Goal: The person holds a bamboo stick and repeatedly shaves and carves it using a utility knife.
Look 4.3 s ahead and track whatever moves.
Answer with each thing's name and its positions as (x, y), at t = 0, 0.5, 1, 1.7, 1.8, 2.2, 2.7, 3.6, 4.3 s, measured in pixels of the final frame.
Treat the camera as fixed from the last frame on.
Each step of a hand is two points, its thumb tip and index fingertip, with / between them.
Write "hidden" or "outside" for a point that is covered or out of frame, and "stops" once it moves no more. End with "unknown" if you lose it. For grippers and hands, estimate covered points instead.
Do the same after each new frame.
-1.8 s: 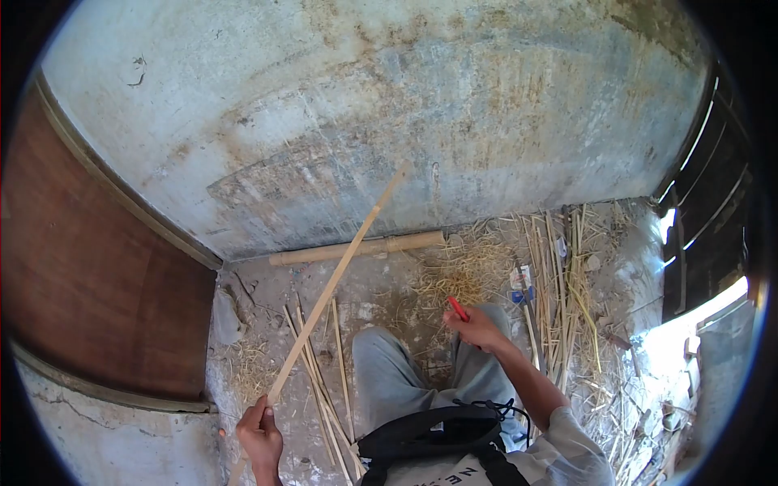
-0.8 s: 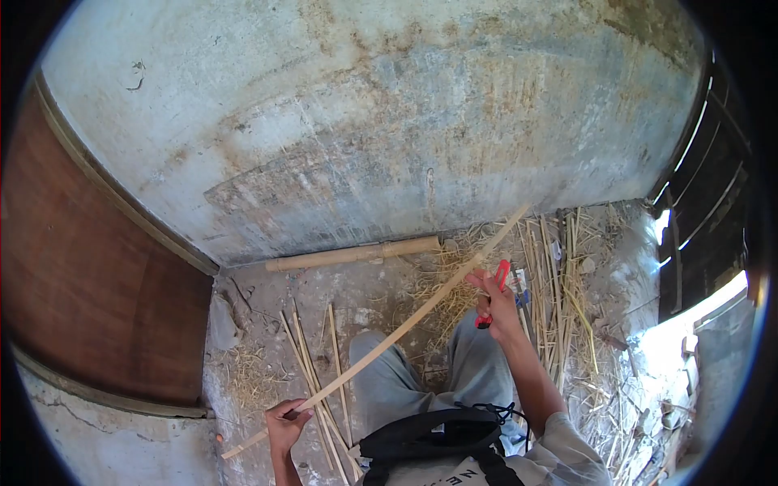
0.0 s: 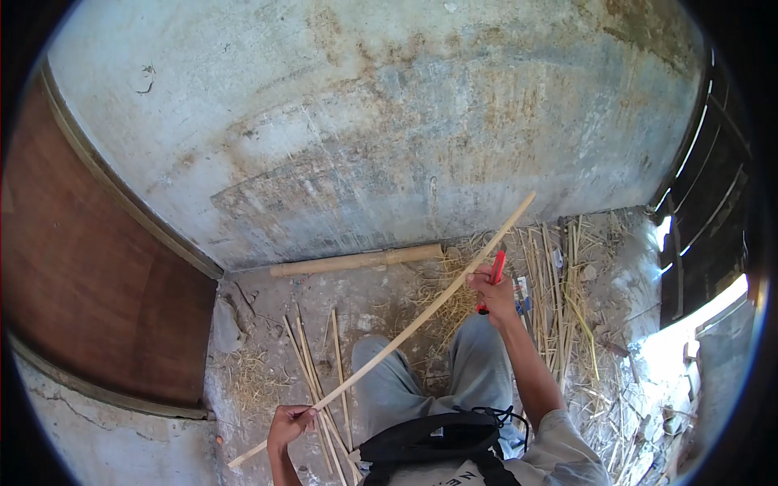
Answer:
long flat bamboo strip: (397, 340) (397, 345) (397, 354) (383, 358) (379, 360) (367, 337) (367, 226) (404, 252) (432, 242)
red utility knife: (495, 275) (508, 273) (523, 276) (523, 272) (523, 269) (530, 261) (494, 226) (472, 238) (490, 241)
left hand: (314, 411)/(319, 415) (311, 416)/(307, 411) (305, 423)/(301, 418) (291, 421)/(286, 413) (286, 423)/(280, 415) (271, 412)/(266, 406) (297, 293)/(297, 289) (362, 271)/(353, 261) (367, 273)/(369, 278)
right hand: (469, 278)/(473, 269) (479, 281)/(483, 272) (493, 285)/(496, 274) (500, 283)/(500, 277) (501, 288)/(502, 282) (507, 275)/(506, 264) (482, 207)/(467, 220) (456, 225)/(452, 237) (478, 221)/(473, 237)

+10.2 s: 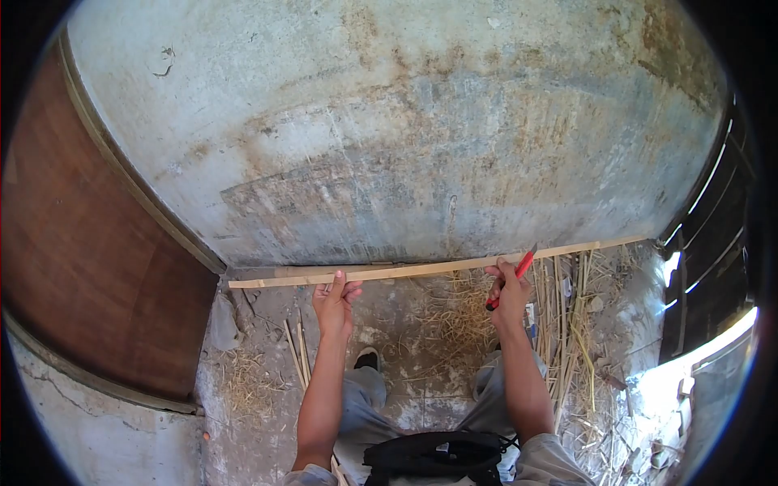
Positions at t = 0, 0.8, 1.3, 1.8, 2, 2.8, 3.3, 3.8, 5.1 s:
left hand: (339, 272)/(338, 272) (330, 273)/(337, 275) (328, 274)/(337, 270) (328, 273)/(337, 267) (336, 273)/(340, 264) (343, 275)/(344, 273) (343, 274)/(345, 272) (343, 274)/(344, 273) (374, 277)/(386, 280)

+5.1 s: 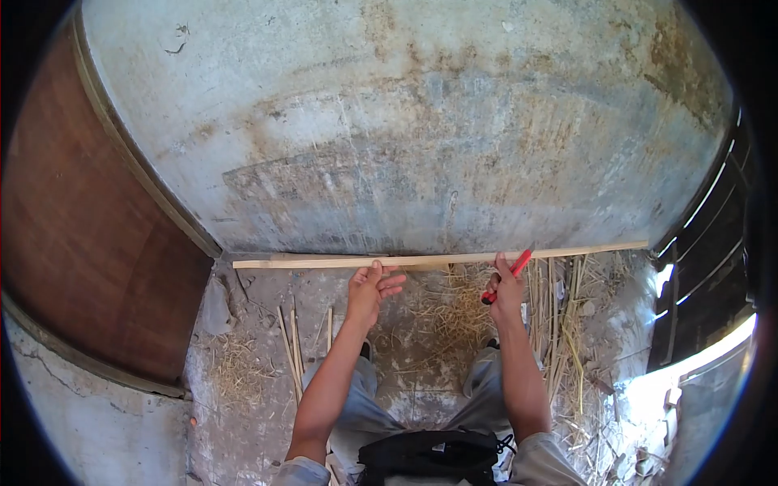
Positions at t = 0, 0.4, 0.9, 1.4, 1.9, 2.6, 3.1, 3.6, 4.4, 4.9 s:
long flat bamboo strip: (440, 259) (441, 259) (436, 258) (433, 272) (422, 273) (436, 280) (423, 313) (428, 319) (419, 317) (421, 312)
red utility knife: (512, 272) (508, 273) (506, 272) (468, 280) (461, 282) (470, 282) (450, 319) (441, 335) (430, 333) (432, 329)
left hand: (377, 262)/(388, 267) (376, 265)/(384, 269) (378, 266)/(383, 266) (413, 277)/(417, 273) (402, 275)/(411, 276) (417, 296)/(412, 280) (416, 329)/(419, 336) (419, 334)/(425, 339) (410, 332)/(417, 339) (409, 334)/(414, 340)
right hand: (503, 253)/(497, 263) (497, 253)/(493, 261) (492, 256)/(489, 265) (453, 271)/(444, 279) (445, 275)/(436, 280) (450, 275)/(443, 282) (449, 322)/(448, 312) (439, 340)/(443, 322) (428, 338)/(431, 330) (429, 332)/(435, 324)

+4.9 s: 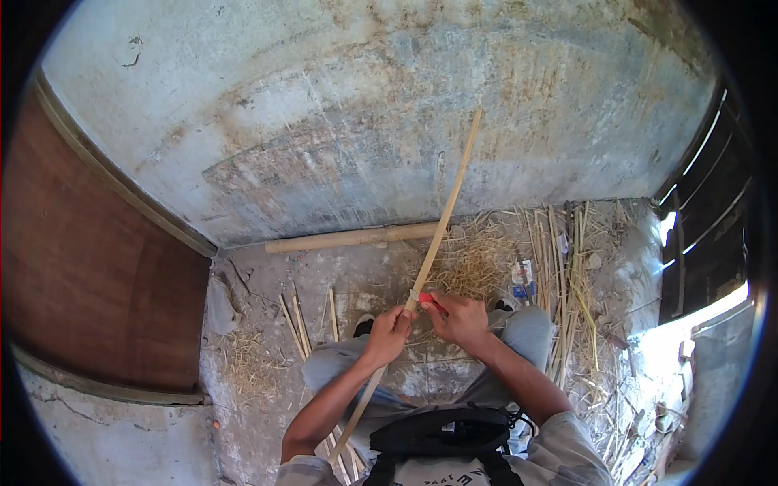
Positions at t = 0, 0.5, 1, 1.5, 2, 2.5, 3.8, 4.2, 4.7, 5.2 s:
long flat bamboo strip: (418, 284) (421, 298) (415, 316) (406, 328) (402, 352) (359, 319) (401, 331) (404, 336) (402, 335) (401, 329)
red utility knife: (432, 301) (451, 278) (465, 269) (462, 270) (519, 237) (486, 247) (493, 238) stops
left hand: (408, 310)/(415, 315) (405, 328)/(410, 336) (378, 376)/(385, 381) (365, 396)/(372, 400) (340, 427)/(346, 426) (336, 377)/(330, 366) (342, 407)/(340, 404) (344, 408)/(349, 408) (344, 409)/(339, 406) (340, 403)/(326, 392)
right hand: (428, 306)/(435, 296) (445, 285)/(451, 278) (463, 269)/(468, 265) (460, 273)/(466, 266) (515, 234)/(517, 235) (470, 248)/(470, 249) (481, 229)/(476, 234) (477, 230)/(477, 242) (476, 233)/(470, 238) (471, 240)/(469, 240)

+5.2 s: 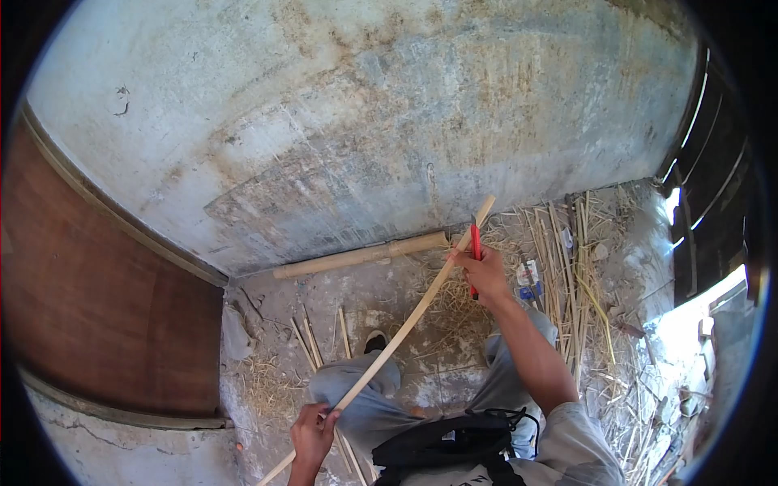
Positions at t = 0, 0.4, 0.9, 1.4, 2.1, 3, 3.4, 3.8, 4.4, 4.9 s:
long flat bamboo strip: (393, 345) (406, 327) (394, 349) (390, 351) (389, 351) (401, 348) (401, 346) (386, 346) stops
red utility knife: (477, 249) (472, 242) (473, 241) (472, 243) (470, 243) (469, 244) (464, 244) (432, 266) (418, 296) (423, 298)
left hand: (341, 418)/(328, 408) (420, 341)/(410, 322) (434, 304)/(428, 302) (426, 303)/(426, 300) (423, 299)/(423, 295) (415, 289)/(413, 287) (409, 298)/(421, 304) (390, 310)/(404, 321) (394, 314)/(407, 325) (395, 317)/(405, 331)
right hand: (454, 252)/(453, 252) (450, 252)/(451, 252) (452, 251)/(453, 253) (453, 251)/(452, 253) (451, 249)/(451, 252) (449, 253)/(449, 258) (447, 252)/(446, 254) (434, 266)/(438, 263) (420, 303)/(429, 293) (427, 302)/(435, 298)

